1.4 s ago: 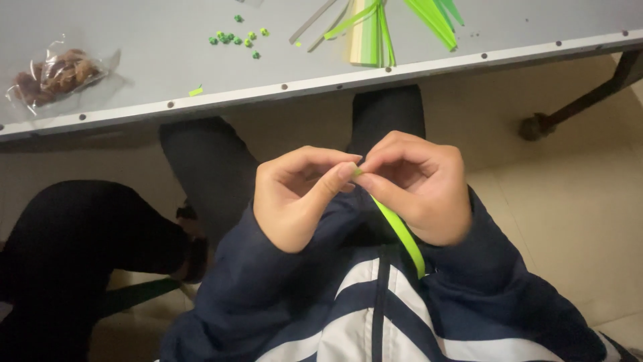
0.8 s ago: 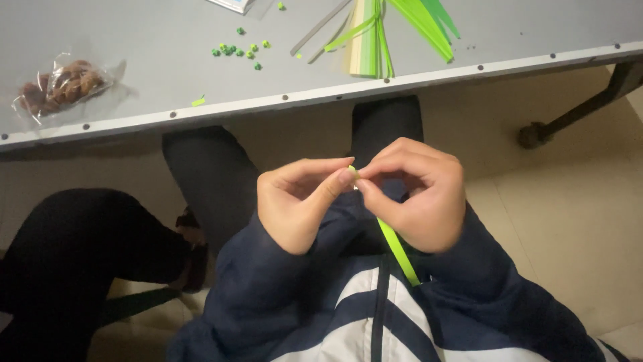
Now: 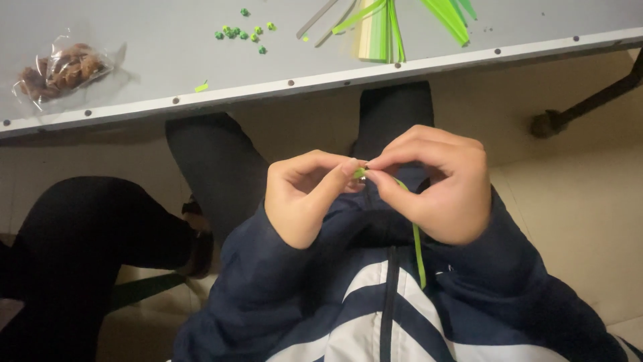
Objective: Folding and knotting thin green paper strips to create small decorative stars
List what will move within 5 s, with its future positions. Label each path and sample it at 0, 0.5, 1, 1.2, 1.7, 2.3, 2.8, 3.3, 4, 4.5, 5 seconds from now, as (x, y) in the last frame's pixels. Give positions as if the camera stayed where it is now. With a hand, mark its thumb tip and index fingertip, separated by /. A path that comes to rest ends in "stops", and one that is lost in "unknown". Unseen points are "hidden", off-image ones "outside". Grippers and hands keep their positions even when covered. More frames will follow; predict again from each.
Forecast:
left hand: (353, 165)/(362, 168) (353, 164)/(364, 164) (359, 170)/(375, 160) (358, 170)/(370, 167) (359, 182)/(363, 174) (355, 191)/(360, 178) (352, 186)/(359, 176) (355, 176)/(361, 171) (356, 182)/(356, 168) (353, 173)/(353, 159) (357, 161)/(355, 154)
right hand: (369, 166)/(371, 168) (370, 166)/(374, 164) (371, 170)/(383, 158) (368, 169)/(378, 161) (367, 169)/(369, 169) (367, 180)/(372, 180) (365, 182)/(367, 180) (359, 183)/(370, 177) (357, 170)/(366, 170) (356, 169)/(360, 168) (357, 174)/(356, 170)

